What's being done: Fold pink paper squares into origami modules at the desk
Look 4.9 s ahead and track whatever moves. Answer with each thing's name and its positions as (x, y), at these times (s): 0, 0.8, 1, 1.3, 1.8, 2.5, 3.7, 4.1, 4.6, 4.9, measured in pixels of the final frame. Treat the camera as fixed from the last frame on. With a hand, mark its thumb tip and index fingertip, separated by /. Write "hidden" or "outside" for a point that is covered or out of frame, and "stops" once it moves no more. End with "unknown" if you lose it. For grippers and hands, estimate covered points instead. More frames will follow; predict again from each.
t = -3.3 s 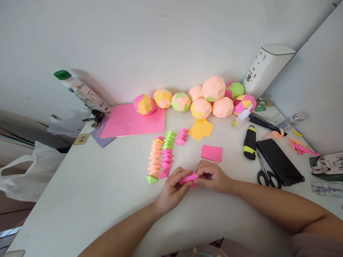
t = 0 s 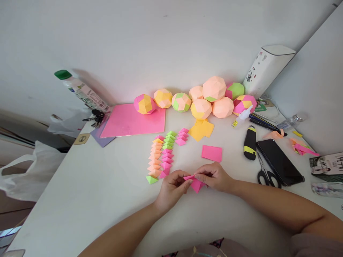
pink origami paper piece: (195, 182) (195, 181) (195, 181) (195, 183) (196, 182) (196, 184) (194, 180) (191, 176) stops
left hand: (193, 180)/(190, 180) (184, 173)/(183, 182) (188, 177)/(186, 175) (190, 179)/(190, 183) (184, 177)/(184, 185) (189, 180)/(186, 183) (188, 174)/(185, 179) (184, 170)/(184, 169) (188, 174)/(186, 171) (191, 178)/(188, 168)
right hand: (196, 176)/(194, 179) (196, 175)/(195, 178) (195, 175)/(195, 178) (196, 177)/(194, 180) (196, 176)/(196, 180) (197, 178)/(199, 181) (196, 177)/(200, 175) (196, 176)/(193, 174) (195, 177)/(193, 173) (196, 174)/(193, 169)

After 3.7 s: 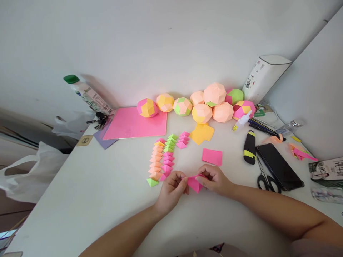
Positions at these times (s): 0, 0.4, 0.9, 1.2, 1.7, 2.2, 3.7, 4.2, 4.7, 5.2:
left hand: (188, 177)/(185, 182) (184, 173)/(184, 172) (188, 177)/(187, 174) (191, 181)/(188, 171) (192, 183)/(189, 173) (192, 183)/(190, 175) (190, 181)/(192, 182) (191, 182)/(192, 182) (192, 184)/(192, 185) (191, 182)/(191, 186)
right hand: (197, 180)/(200, 178) (197, 179)/(193, 177) (195, 181)/(193, 176) (196, 177)/(194, 172) (195, 181)/(192, 179) (195, 181)/(191, 178) (194, 182)/(193, 183) (195, 181)/(195, 184) stops

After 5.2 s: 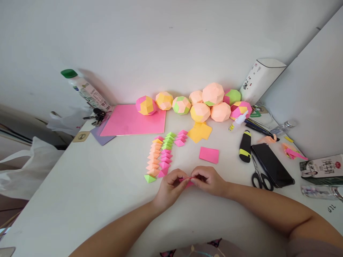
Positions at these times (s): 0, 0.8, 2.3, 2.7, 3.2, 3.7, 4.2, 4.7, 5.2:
left hand: (189, 179)/(188, 182) (189, 180)/(187, 185) (189, 180)/(190, 171) (189, 179)/(188, 170) (189, 179)/(188, 177) (188, 180)/(189, 183) stops
right hand: (192, 179)/(193, 182) (192, 180)/(195, 183) (192, 178)/(189, 173) (194, 178)/(189, 175) (193, 179)/(189, 181) (192, 179)/(190, 182) (192, 178)/(192, 178) stops

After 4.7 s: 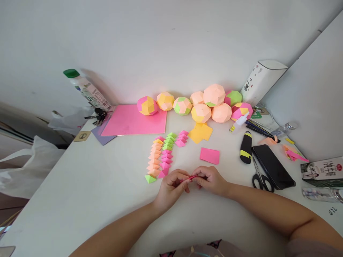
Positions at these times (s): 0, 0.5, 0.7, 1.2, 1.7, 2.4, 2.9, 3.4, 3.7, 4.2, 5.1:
left hand: (189, 180)/(189, 183) (188, 181)/(190, 183) (189, 182)/(191, 184) (190, 182)/(192, 184) (190, 181)/(189, 184) (190, 181)/(192, 184) (191, 180)/(191, 185) (181, 172)/(181, 188) (187, 175)/(189, 190) (190, 176)/(190, 188) (189, 178)/(195, 189)
right hand: (193, 178)/(193, 180) (192, 179)/(195, 179) (192, 179)/(195, 180) (192, 179)/(195, 180) (193, 181)/(195, 183) (192, 182)/(194, 183) (193, 181)/(195, 186) (198, 177)/(192, 178) (197, 185)/(190, 182) (194, 186)/(190, 189) (191, 179)/(195, 180)

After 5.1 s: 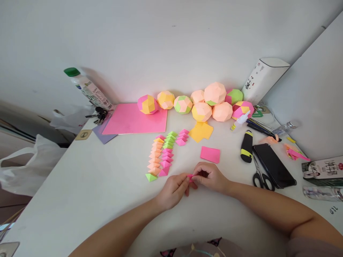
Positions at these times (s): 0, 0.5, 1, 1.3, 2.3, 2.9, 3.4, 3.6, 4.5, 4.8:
left hand: (190, 177)/(196, 187) (193, 180)/(193, 187) (193, 179)/(192, 181) (192, 177)/(190, 184) (188, 174)/(190, 182) (187, 176)/(190, 173) (188, 174)/(191, 168) (187, 172)/(191, 172) (189, 174)/(190, 175) (189, 173)/(190, 178)
right hand: (191, 178)/(195, 178) (192, 175)/(196, 179) (193, 173)/(196, 176) (192, 177)/(193, 178) (194, 176)/(196, 176) (194, 180)/(193, 182) (193, 181)/(189, 175) (192, 188)/(188, 176) (195, 181)/(193, 180) (195, 182)/(193, 183)

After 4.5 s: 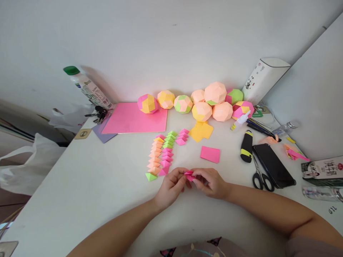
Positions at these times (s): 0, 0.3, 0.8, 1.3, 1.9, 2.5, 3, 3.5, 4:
right hand: (195, 180)/(192, 179) (195, 182)/(193, 182) (196, 181)/(195, 184) (198, 176)/(198, 178) (197, 181)/(193, 184) (194, 181)/(189, 180) (195, 178)/(192, 181) (194, 176)/(196, 169) (194, 181)/(194, 181)

